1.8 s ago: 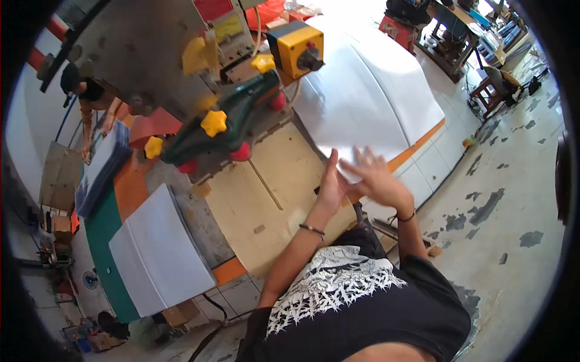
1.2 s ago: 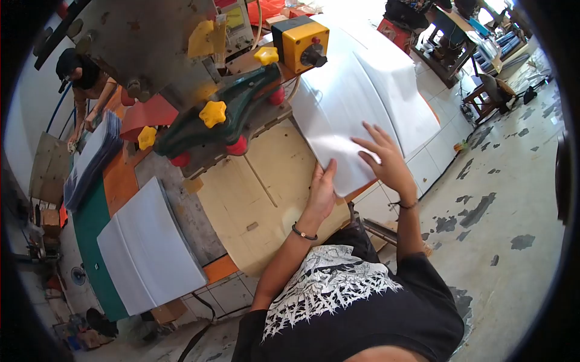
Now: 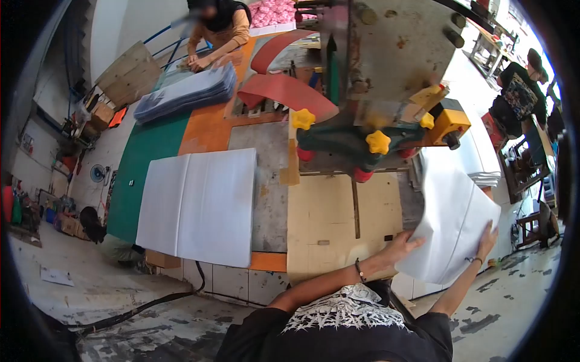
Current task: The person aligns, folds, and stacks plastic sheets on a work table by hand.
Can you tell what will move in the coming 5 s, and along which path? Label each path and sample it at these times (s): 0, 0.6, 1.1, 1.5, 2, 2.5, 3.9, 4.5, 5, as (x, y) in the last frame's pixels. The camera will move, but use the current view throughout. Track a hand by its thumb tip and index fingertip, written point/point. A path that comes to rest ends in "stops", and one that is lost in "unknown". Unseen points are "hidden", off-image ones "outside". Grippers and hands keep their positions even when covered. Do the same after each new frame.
white creased plastic sheet: (449, 222) (444, 285) (401, 243) (205, 203) (198, 212) (196, 211) (196, 210) (192, 206) (198, 206)
left hand: (424, 239)/(426, 238) (425, 289)/(425, 284) (269, 277)/(272, 269) (125, 251)/(114, 239) (144, 227)/(140, 225) (139, 222)/(137, 221) (138, 213)/(137, 215) (144, 197)/(138, 194) (197, 151)/(195, 151)
right hand: (490, 221)/(495, 225) (459, 292)/(460, 287) (434, 244)/(438, 230) (293, 225)/(295, 197) (247, 193)/(256, 175) (246, 193)/(251, 175) (248, 190)/(255, 168) stops

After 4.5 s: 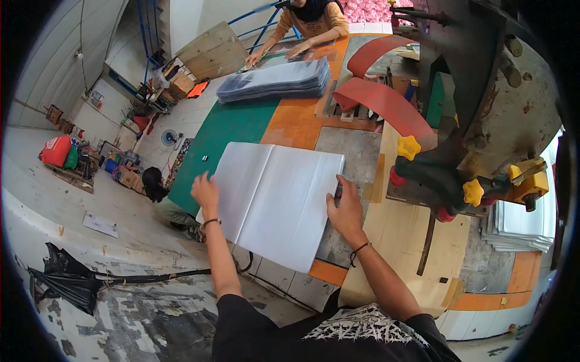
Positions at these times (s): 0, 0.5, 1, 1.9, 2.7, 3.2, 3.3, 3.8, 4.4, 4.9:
left hand: (216, 177)/(211, 173) (282, 144)/(279, 144) (281, 145)/(279, 146) (323, 153)/(321, 152) (312, 150)/(311, 141) (257, 251)/(246, 253) (266, 249)/(252, 252) (271, 249)/(253, 251) stops
right hand: (330, 196)/(339, 177) (330, 194)/(341, 177) (330, 194)/(343, 175) (308, 210)/(333, 184) (312, 208)/(328, 185) (314, 203)/(329, 183) (313, 204)/(328, 184) (312, 207)/(320, 187) (312, 207)/(313, 193) (311, 207)/(314, 195)

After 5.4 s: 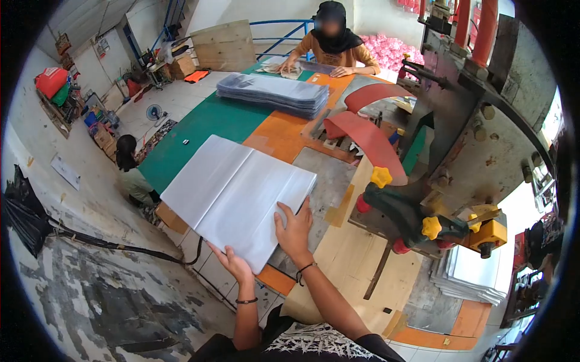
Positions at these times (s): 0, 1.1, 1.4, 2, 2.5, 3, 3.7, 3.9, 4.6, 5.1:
left hand: (227, 247)/(209, 240) (226, 245)/(209, 239) (227, 246)/(209, 238) (231, 245)/(210, 238) (230, 246)/(210, 238) (184, 205)/(178, 207) (180, 202)/(172, 205) (193, 219)/(182, 219) (269, 261)/(261, 246) (290, 286)/(285, 272)
right hand: (277, 215)/(282, 204) (277, 214)/(282, 204) (277, 215)/(282, 203) (277, 216)/(283, 204) (277, 216)/(282, 204) (277, 216)/(282, 204) (276, 216)/(283, 204) (276, 213)/(288, 200) (493, 299)/(496, 285) (449, 266)/(467, 259)

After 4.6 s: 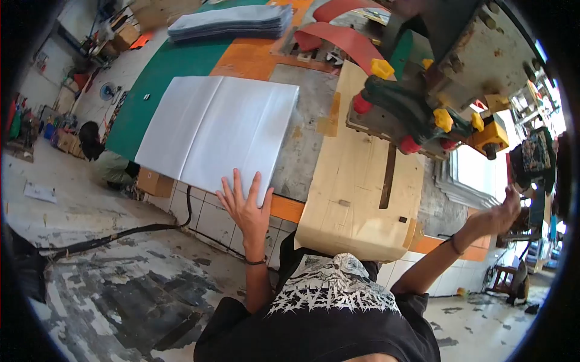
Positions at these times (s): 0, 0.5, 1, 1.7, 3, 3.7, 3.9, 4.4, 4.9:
white creased plastic sheet: (480, 167) (480, 167) (480, 167) (490, 170) (455, 233) (439, 236) (434, 236) (423, 265) (304, 213)
left hand: (269, 190)/(257, 175) (304, 209)/(295, 195) (327, 361)/outside outside (410, 213)/(411, 202) (413, 218)/(417, 208) (414, 219)/(418, 210) (392, 249)/(419, 241) (191, 205)/(188, 191)
right hand: (509, 202)/(509, 187) (453, 170)/(469, 164) (456, 171)/(468, 167) (462, 192)/(471, 179) (420, 250)/(424, 232) (468, 239)/(476, 238) (461, 258)/(469, 260) (445, 287)/(442, 278) (430, 243)/(432, 214)

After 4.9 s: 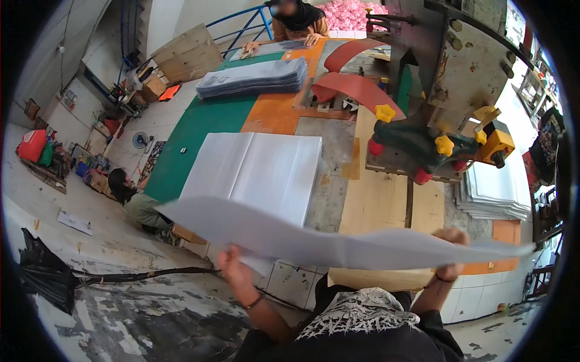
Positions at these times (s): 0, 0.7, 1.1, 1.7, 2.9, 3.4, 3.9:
white creased plastic sheet: (331, 246) (251, 188) (251, 189) (251, 184) (251, 187) (254, 187) (249, 186)
left hand: (233, 246)/(230, 234) (188, 183)/(185, 182) (189, 180)/(185, 179) (191, 171)/(188, 171) (190, 168)/(189, 171) (190, 168)/(189, 171) (181, 212)/(182, 211)
right hand: (448, 260)/(448, 233) (305, 183)/(315, 171) (307, 185)/(314, 179) (308, 182)/(317, 176) (303, 205)/(312, 214) (303, 205)/(312, 214) (304, 194)/(312, 212)

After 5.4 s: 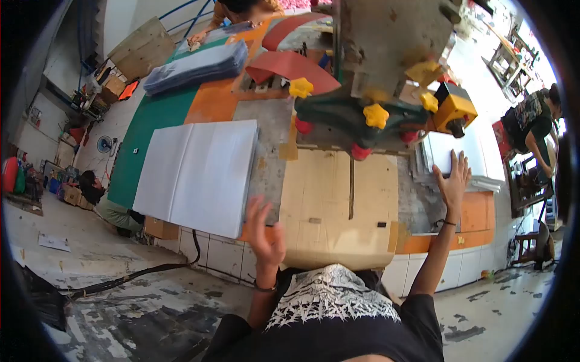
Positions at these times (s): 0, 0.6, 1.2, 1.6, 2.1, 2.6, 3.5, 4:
white creased plastic sheet: (467, 154) (465, 157) (454, 183) (435, 220) (428, 228) (415, 233) (412, 228) (432, 267)
left hand: (280, 224)/(265, 202) (326, 236)/(321, 212) (324, 224)/(320, 219) (352, 240)/(344, 232) (379, 242)/(380, 244) (374, 243)/(376, 247) (372, 247)/(374, 248) (342, 262)/(370, 249)
right hand: (434, 167)/(455, 150) (441, 181)/(449, 161) (447, 245)/(447, 234) (412, 271)/(411, 264) (390, 253)/(396, 226) (454, 216)/(461, 205) (474, 246)/(481, 247) (448, 286)/(450, 279)

